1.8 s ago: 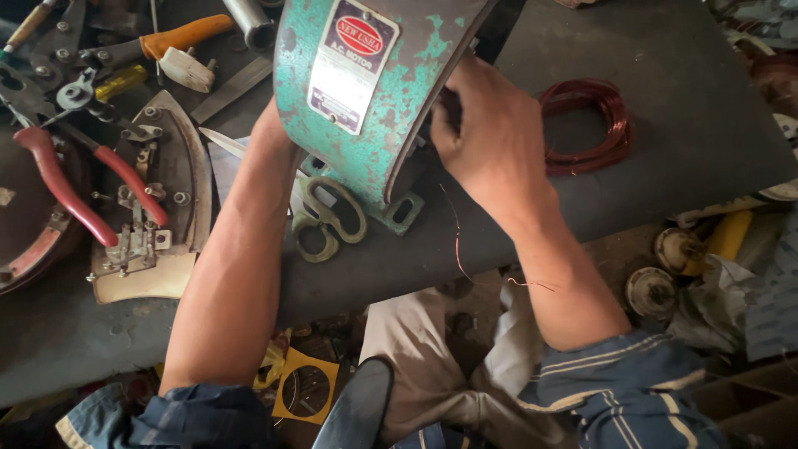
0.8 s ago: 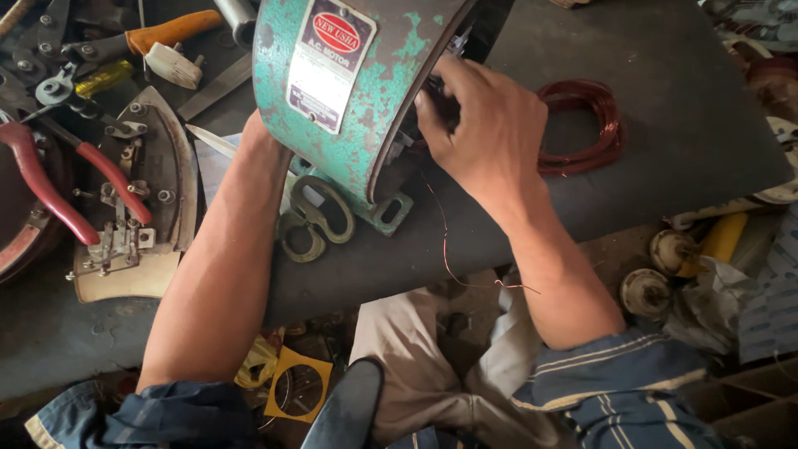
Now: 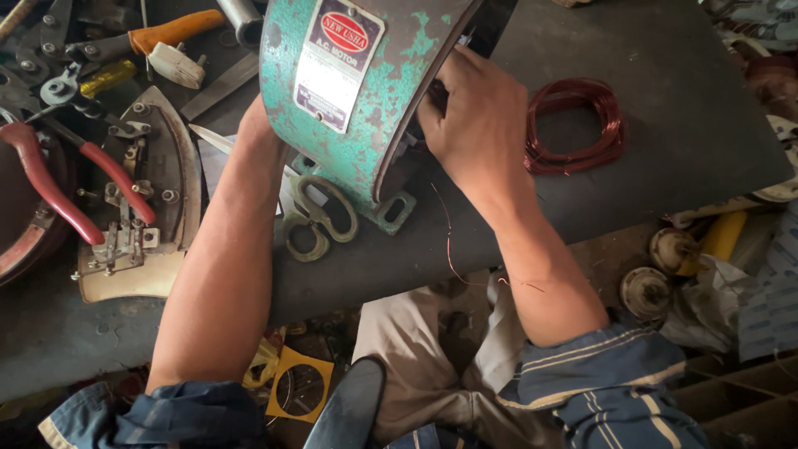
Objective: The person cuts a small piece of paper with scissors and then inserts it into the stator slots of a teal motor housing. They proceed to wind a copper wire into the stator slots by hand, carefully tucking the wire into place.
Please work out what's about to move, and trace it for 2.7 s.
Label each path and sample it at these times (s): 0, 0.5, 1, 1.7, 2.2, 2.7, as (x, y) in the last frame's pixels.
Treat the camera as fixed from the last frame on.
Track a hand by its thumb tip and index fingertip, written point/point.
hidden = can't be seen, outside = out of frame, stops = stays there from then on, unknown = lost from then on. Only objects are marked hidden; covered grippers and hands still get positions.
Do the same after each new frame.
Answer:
left hand: (322, 77)/(331, 61) (330, 81)/(342, 64) (327, 70)/(338, 57) (344, 98)/(347, 55) (324, 79)/(332, 57) (313, 78)/(322, 58)
right hand: (420, 91)/(427, 71) (425, 95)/(434, 63) (427, 96)/(449, 53) (434, 108)/(442, 49) (431, 103)/(439, 51) (428, 103)/(434, 45)

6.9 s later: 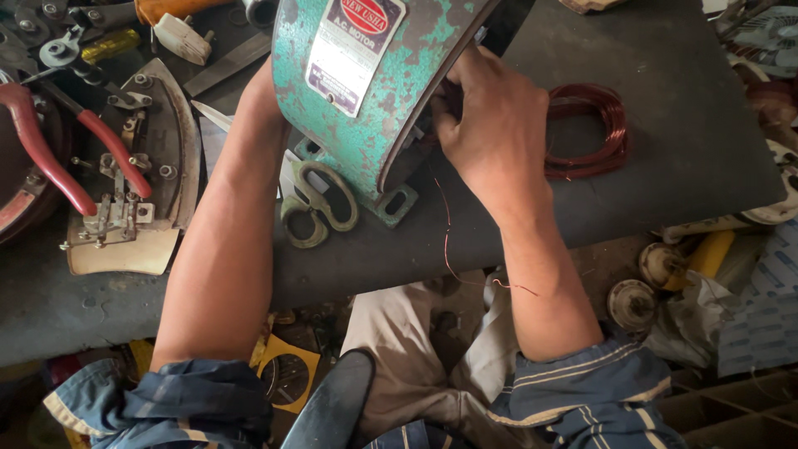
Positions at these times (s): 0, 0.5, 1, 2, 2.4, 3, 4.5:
right hand: (435, 96)/(445, 72) (442, 112)/(455, 80) (443, 101)/(456, 76) (424, 92)/(426, 60) (423, 89)/(426, 66) (433, 76)/(434, 57) (435, 87)/(439, 63)

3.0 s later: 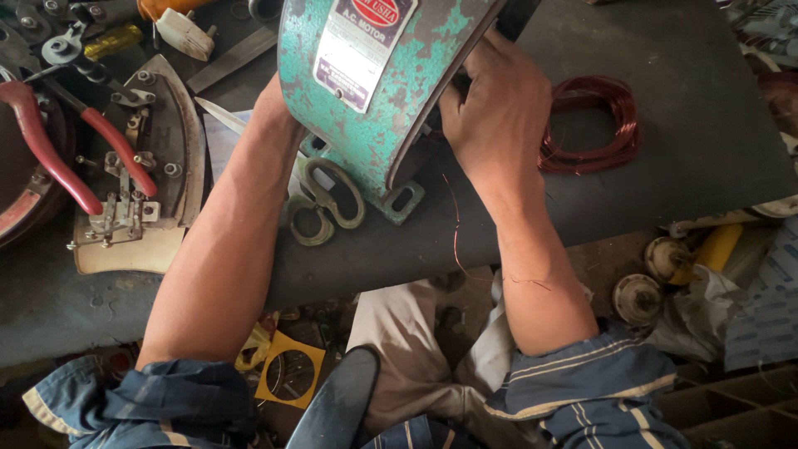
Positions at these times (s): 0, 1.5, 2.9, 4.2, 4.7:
copper wire winding with loose end: hidden (458, 84) (469, 98) hidden (467, 92)
left hand: (354, 51)/(364, 28) (337, 48)/(349, 36) (348, 56)/(358, 30) (362, 53)/(373, 19) (353, 58)/(367, 38)
right hand: (440, 70)/(442, 50) (442, 81)/(447, 56) (454, 103)/(473, 76) (456, 104)/(461, 77) (454, 96)/(469, 88)

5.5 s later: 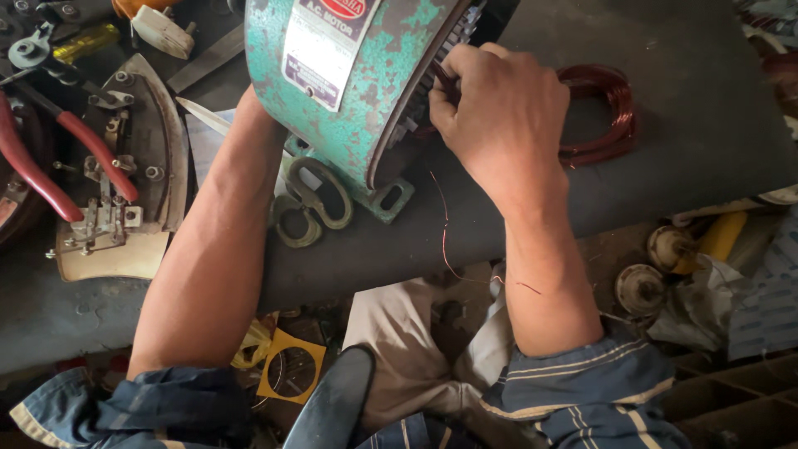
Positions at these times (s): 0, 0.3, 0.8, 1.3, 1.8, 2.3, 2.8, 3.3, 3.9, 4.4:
left hand: (313, 39)/(325, 21) (313, 36)/(325, 18) (316, 43)/(328, 26) (309, 43)/(321, 25) (320, 38)/(332, 24) (316, 36)/(328, 26) (313, 36)/(327, 24) (323, 49)/(340, 31) (318, 50)/(327, 33) (315, 33)/(325, 23)
right hand: (441, 86)/(451, 83) (437, 84)/(451, 76) (439, 89)/(453, 84) (431, 75)/(446, 58) (430, 66)/(433, 41) (418, 64)/(423, 36) (422, 68)/(430, 46) (429, 72)/(438, 49) (429, 79)/(437, 58) (427, 79)/(432, 45)

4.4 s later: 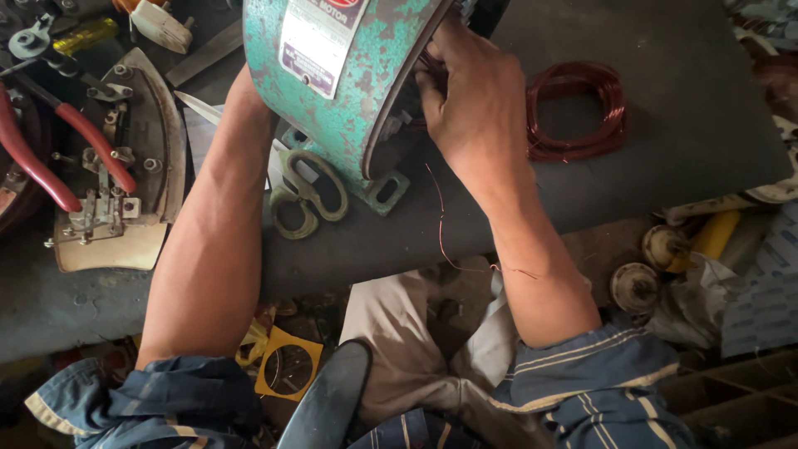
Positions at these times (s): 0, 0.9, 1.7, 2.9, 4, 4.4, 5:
copper wire winding with loose end: (430, 67) (423, 64) (424, 69) (442, 83) (448, 96) (446, 92) hidden
left hand: (312, 31)/(322, 22) (304, 25)/(314, 13) (308, 25)/(323, 8) (323, 16)/(352, 9) (324, 42)/(347, 25) (329, 46)/(348, 21) (324, 39)/(347, 20)
right hand: (422, 75)/(426, 41) (425, 72)/(424, 24) (419, 68)/(422, 39) (434, 87)/(442, 62) (434, 95)/(442, 63) (434, 95)/(435, 68) (426, 76)/(434, 52)

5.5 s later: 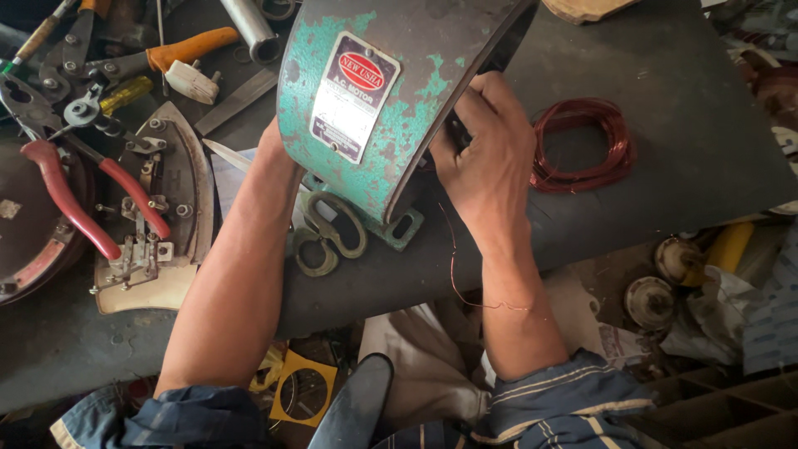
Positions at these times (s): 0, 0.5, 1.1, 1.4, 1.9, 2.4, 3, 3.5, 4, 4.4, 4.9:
copper wire winding with loose end: hidden hidden hidden hidden hidden hidden (462, 112) (452, 122) (444, 120) (447, 129) (449, 128)
left hand: (339, 81)/(359, 62) (340, 86)/(359, 68) (347, 74)/(362, 55) (376, 65)/(390, 31) (381, 71)/(396, 37) (377, 72)/(391, 43) (359, 76)/(374, 54) (341, 75)/(357, 63) (340, 85)/(357, 65) (341, 90)/(357, 66) (345, 93)/(362, 68)
right hand: (426, 118)/(438, 94) (427, 126)/(438, 88) (425, 110)/(440, 77) (427, 100)/(439, 66) (434, 101)/(440, 79) (436, 104)/(441, 82) (444, 117)/(453, 93) (441, 124)/(458, 97) (436, 129)/(450, 79) (437, 135)/(453, 84) (447, 134)/(448, 94)

